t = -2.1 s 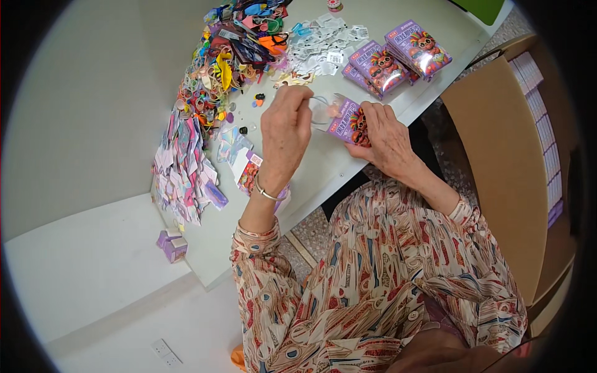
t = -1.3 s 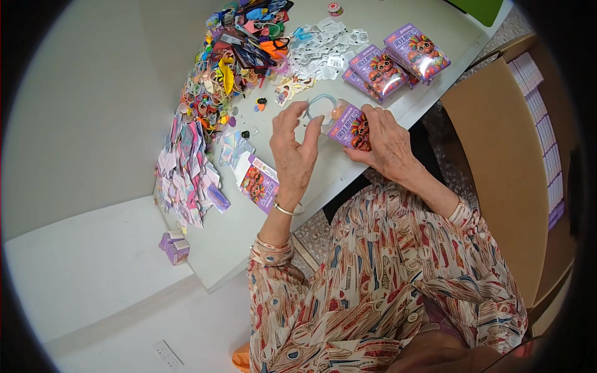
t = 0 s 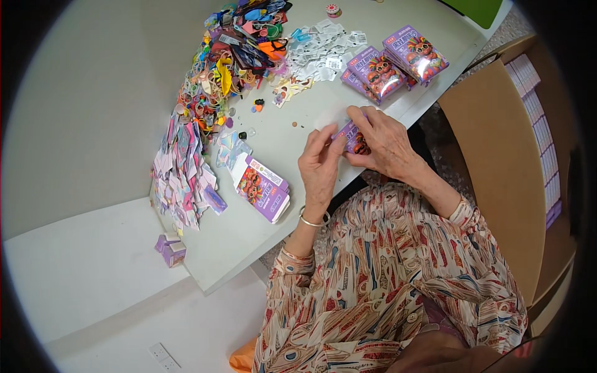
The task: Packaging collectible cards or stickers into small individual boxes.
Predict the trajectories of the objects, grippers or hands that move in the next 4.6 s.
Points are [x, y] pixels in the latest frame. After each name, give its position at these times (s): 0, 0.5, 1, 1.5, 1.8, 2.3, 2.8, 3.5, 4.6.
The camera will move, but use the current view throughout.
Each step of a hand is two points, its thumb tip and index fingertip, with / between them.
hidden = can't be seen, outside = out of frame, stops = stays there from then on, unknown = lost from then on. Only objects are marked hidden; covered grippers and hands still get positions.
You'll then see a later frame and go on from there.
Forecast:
purple cartoon card box: [354, 139] [353, 135] [355, 133] [353, 133] [354, 133] [351, 131] [372, 69] stops
purple cartoon card box: [262, 190] [262, 190] [262, 190] [262, 190] [262, 190] [262, 190] [262, 190] [266, 187] [325, 133]
left hand: [342, 142]/[337, 126] [342, 139]/[334, 121] [340, 128]/[336, 116] [336, 136]/[335, 113] [341, 143]/[337, 117] [329, 138]/[326, 124] [342, 69]/[336, 60] [274, 192]/[249, 167] [312, 141]/[292, 126]
right hand: [354, 153]/[352, 109] [352, 153]/[350, 104] [350, 152]/[352, 104] [349, 152]/[351, 105] [348, 153]/[353, 103] [344, 153]/[353, 105] [362, 138]/[372, 119] [336, 156]/[337, 146] [330, 155]/[342, 109]

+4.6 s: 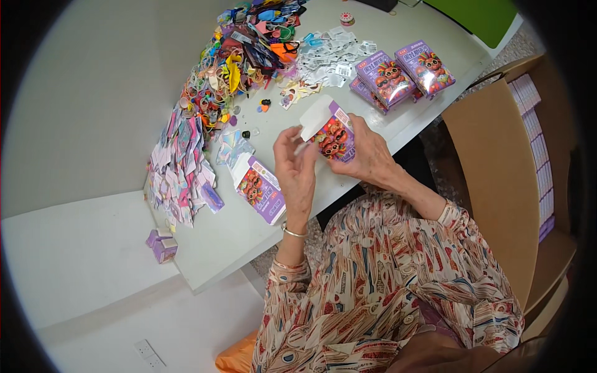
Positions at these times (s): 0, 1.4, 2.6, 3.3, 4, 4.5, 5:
purple cartoon card box: [334, 137] [357, 168] [358, 165] [360, 167] [358, 136] [341, 137] [342, 138]
left hand: [318, 145]/[299, 129] [346, 178]/[339, 144] [332, 150]/[334, 139] [330, 162]/[330, 147] [280, 138]/[281, 131] [244, 151]/[234, 142] [239, 136]/[225, 124]
right hand: [333, 160]/[349, 116] [355, 191]/[355, 158] [352, 183]/[357, 154] [352, 179]/[353, 155] [348, 160]/[355, 115] [347, 160]/[348, 116] [347, 160]/[349, 115]

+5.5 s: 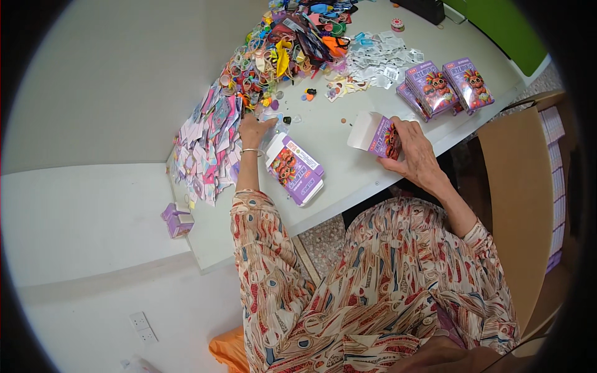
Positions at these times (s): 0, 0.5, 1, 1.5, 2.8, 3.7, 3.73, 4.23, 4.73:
holographic sticker: hidden [268, 114] [348, 115] [362, 127] hidden hidden hidden hidden hidden
small orange disc: [310, 97] [310, 97] [310, 97] [310, 97] hidden [337, 99] [336, 95] [309, 98] [309, 98]
left hand: [276, 121]/[256, 121] [261, 108]/[259, 112] [324, 107]/[316, 102] [351, 123]/[345, 118] [331, 97]/[319, 90] [336, 100]/[325, 99] [336, 99]/[325, 97] [374, 119]/[377, 113] [367, 76]/[360, 71]

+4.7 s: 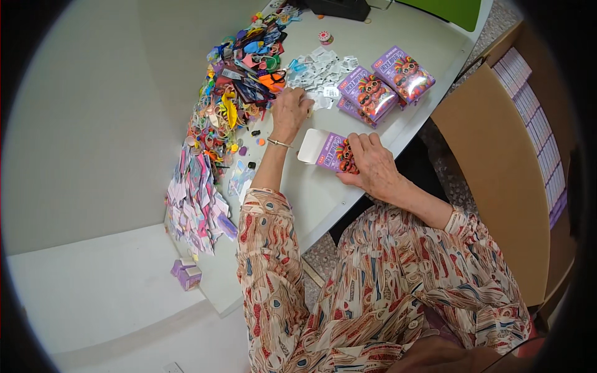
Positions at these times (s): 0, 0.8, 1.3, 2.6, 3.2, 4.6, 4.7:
yellow plastic trinket: [229, 109] [229, 109] [222, 107] [316, 135] [318, 149] [333, 146] [334, 146]
left hand: [310, 100]/[302, 97] [299, 135]/[299, 127] [224, 113]/[220, 113] [310, 145]/[309, 139] [310, 152]/[316, 145] [332, 167]/[327, 153] [332, 167]/[326, 152]
right hand: [344, 176]/[351, 139] [347, 173]/[351, 137] [344, 175]/[350, 140] [344, 175]/[349, 140] [345, 177]/[348, 137] [345, 176]/[340, 131] [345, 176]/[339, 132]

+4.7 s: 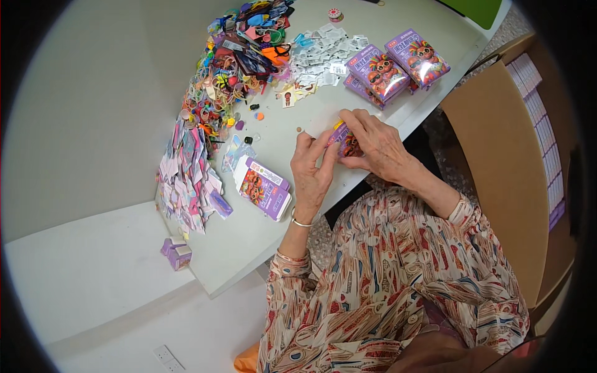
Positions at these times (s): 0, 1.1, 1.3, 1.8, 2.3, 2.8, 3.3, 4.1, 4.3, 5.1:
purple cartoon card box: [349, 141] [351, 150] [351, 153] [356, 158] [359, 162] [370, 70] [374, 71] [352, 143] [354, 148] [357, 168]
left hand: [334, 147]/[329, 130] [327, 140]/[326, 128] [326, 145]/[325, 132] [335, 166]/[332, 140] [334, 166]/[331, 153] [343, 69]/[336, 62] [371, 74]/[336, 51] [347, 167]/[311, 126] [322, 162]/[318, 140] [329, 156]/[333, 148]
right hand: [347, 157]/[344, 110] [345, 165]/[342, 119] [344, 166]/[342, 120] [346, 168]/[340, 123] [349, 160]/[343, 130] [351, 146]/[352, 128] [352, 138]/[356, 129] [357, 133]/[344, 131] [358, 130]/[348, 143] [356, 147]/[350, 151]

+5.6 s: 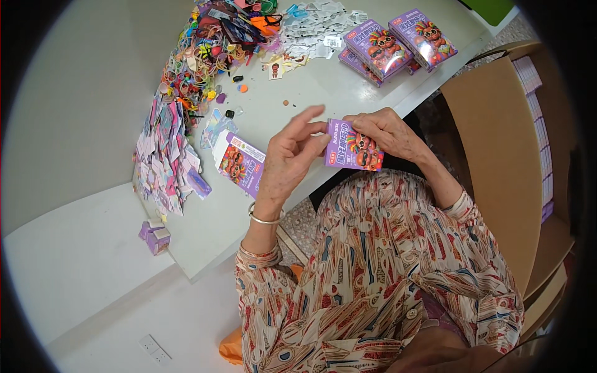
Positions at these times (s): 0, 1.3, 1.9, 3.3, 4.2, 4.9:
purple cartoon card box: [354, 145] [357, 149] [357, 147] [380, 40] stops
purple cartoon card box: [242, 165] [242, 165] [242, 165] [242, 165] [291, 129] [343, 126]
left hand: [325, 134]/[330, 119] [329, 138]/[331, 121] [329, 141]/[332, 119] [311, 128]/[285, 95] [276, 120]/[271, 108] [325, 134]/[314, 105]
right hand: [353, 122]/[345, 128] [354, 129]/[345, 129] [354, 126]/[347, 126] [359, 110]/[357, 107] [298, 157]/[309, 96] [338, 149]/[334, 120]

